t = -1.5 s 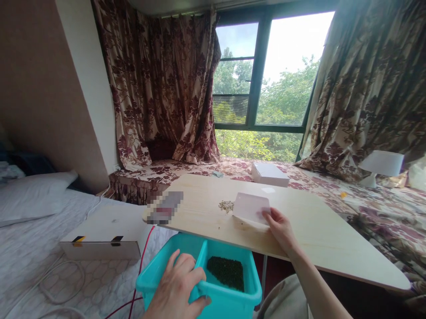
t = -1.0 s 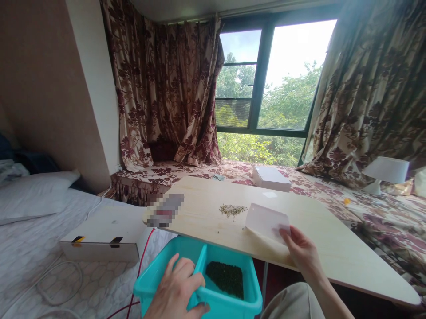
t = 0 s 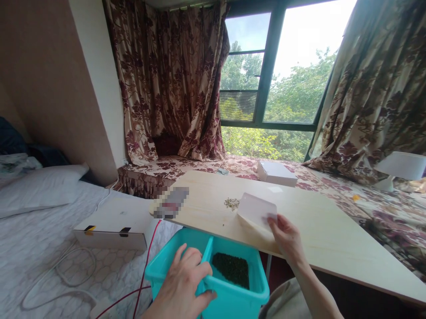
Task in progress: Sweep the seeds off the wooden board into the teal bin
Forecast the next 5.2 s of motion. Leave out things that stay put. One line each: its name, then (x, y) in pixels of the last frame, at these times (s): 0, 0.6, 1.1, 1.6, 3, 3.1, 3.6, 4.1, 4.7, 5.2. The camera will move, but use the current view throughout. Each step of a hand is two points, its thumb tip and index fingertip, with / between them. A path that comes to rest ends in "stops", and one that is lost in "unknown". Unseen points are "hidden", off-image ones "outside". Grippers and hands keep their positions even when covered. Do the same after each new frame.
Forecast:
translucent white plastic tray: (257, 212) (257, 209) (247, 215) (234, 222) (257, 206) (258, 206) (258, 208) (256, 214) (251, 210) (245, 213)
teal two-compartment bin: (207, 270) (208, 272) (199, 273) (190, 272) (231, 275) (232, 275) (223, 274) (236, 277) (224, 277) (201, 270)
left hand: (207, 294)/(209, 282) (209, 293)/(209, 283) (200, 288)/(201, 280) (189, 289)/(190, 281) outside/(235, 290) outside/(235, 290) (229, 311)/(224, 291) (243, 317)/(239, 295) (231, 309)/(225, 292) (202, 293)/(201, 284)
right hand: (267, 215)/(265, 214) (267, 213)/(265, 213) (257, 217)/(255, 215) (248, 223)/(244, 221) (267, 209)/(265, 208) (267, 209)/(265, 208) (268, 211)/(265, 209) (267, 218)/(264, 217) (263, 215)/(260, 213) (257, 215)/(253, 214)

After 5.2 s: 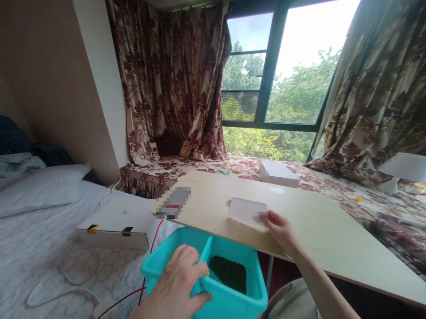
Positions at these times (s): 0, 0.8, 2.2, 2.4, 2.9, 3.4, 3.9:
translucent white plastic tray: (248, 214) (255, 205) (257, 208) (255, 209) stops
teal two-compartment bin: (204, 271) (238, 279) (231, 277) (231, 278) (229, 278) (226, 277) (222, 276)
left hand: (206, 294)/(204, 285) outside/(239, 299) (240, 318)/(233, 297) (240, 313)/(234, 298) (235, 309)/(229, 294) (232, 301)/(228, 292) (227, 296)/(225, 290)
right hand: (260, 216)/(256, 214) (264, 207)/(262, 207) stops

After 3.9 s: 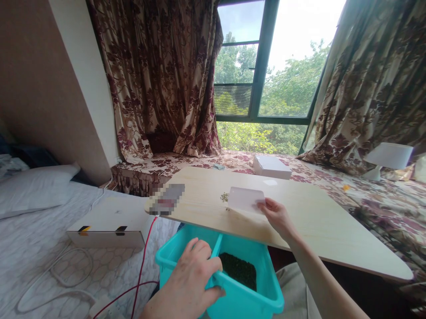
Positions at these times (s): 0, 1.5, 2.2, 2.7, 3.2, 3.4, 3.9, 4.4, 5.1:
translucent white plastic tray: (246, 200) (244, 201) (244, 203) (241, 203) (237, 203) (236, 205) (235, 218) (258, 197) (239, 201)
teal two-compartment bin: (216, 268) (203, 266) (201, 266) (202, 266) (201, 265) (200, 265) (200, 266) (203, 266) (223, 267)
left hand: (220, 286)/(219, 280) (205, 286)/(203, 276) (204, 283)/(202, 275) (204, 279)/(202, 274) (203, 279)/(201, 273) (202, 278)/(200, 273) (202, 278)/(200, 273) (205, 280)/(203, 276) (230, 295)/(225, 280)
right hand: (257, 202)/(254, 201) (255, 201)/(253, 201) (255, 203)/(252, 203) (252, 203)/(249, 202) (249, 204)/(246, 203) (247, 205)/(244, 205) (249, 214)/(243, 213) (268, 200)/(266, 199) (249, 204)/(247, 203)

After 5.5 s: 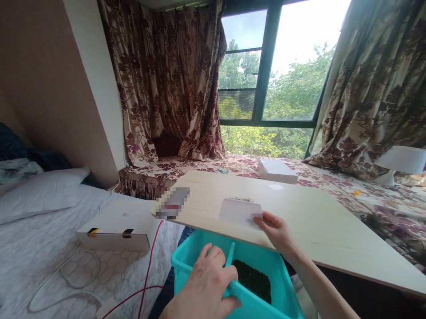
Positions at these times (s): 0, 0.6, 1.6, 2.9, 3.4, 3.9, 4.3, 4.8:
translucent white plastic tray: (240, 213) (261, 205) (268, 208) (258, 203) (263, 213) (256, 207) (247, 207) (259, 224)
teal two-compartment bin: (229, 273) (212, 270) (217, 269) (215, 271) (213, 271) (213, 269) (209, 269) (209, 270)
left hand: (238, 306)/(232, 287) (214, 291)/(213, 280) (216, 294)/(216, 281) (216, 288)/(216, 281) (216, 288)/(215, 280) (216, 286)/(214, 277) (213, 282)/(210, 276) (212, 280)/(211, 273)
right hand: (255, 217)/(251, 214) (271, 206)/(268, 204) (281, 212)/(278, 210) (268, 204)/(266, 203) (276, 212)/(273, 211) (267, 207)/(264, 206) (258, 207)/(255, 207) (275, 229)/(269, 225)

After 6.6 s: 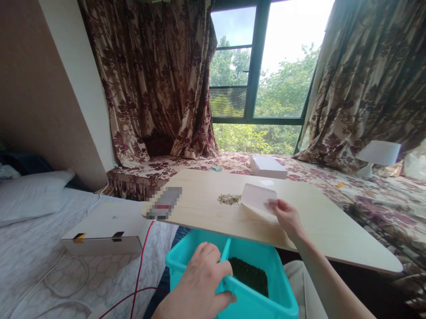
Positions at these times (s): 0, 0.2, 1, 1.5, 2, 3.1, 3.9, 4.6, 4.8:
translucent white plastic tray: (258, 200) (258, 199) (258, 200) (255, 202) (260, 201) (247, 207) (253, 203) (250, 201) (245, 202)
teal two-compartment bin: (225, 271) (224, 271) (219, 269) (217, 269) (216, 270) (211, 268) (231, 272) (226, 272) (224, 271)
left hand: (231, 292)/(227, 284) (230, 294)/(225, 285) (224, 290)/(219, 281) (223, 289)/(217, 280) (222, 291)/(217, 280) (214, 283)/(211, 277) (239, 298)/(234, 284) (233, 295)/(228, 284) (232, 291)/(227, 282)
right hand: (268, 201)/(266, 199) (267, 200)/(265, 199) (269, 200)/(267, 198) (265, 201)/(263, 200) (270, 200)/(268, 199) (259, 208)/(256, 207) (262, 204)/(261, 203) (260, 208)/(257, 205) (255, 205)/(253, 204)

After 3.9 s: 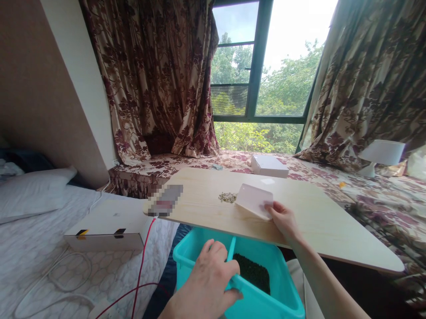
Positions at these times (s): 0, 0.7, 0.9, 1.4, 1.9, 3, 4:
teal two-compartment bin: (232, 269) (227, 269) (225, 268) (218, 265) (207, 263) stops
left hand: (240, 295)/(235, 281) (234, 291)/(229, 281) (233, 288)/(228, 279) (222, 286)/(218, 280) (210, 279)/(209, 271) stops

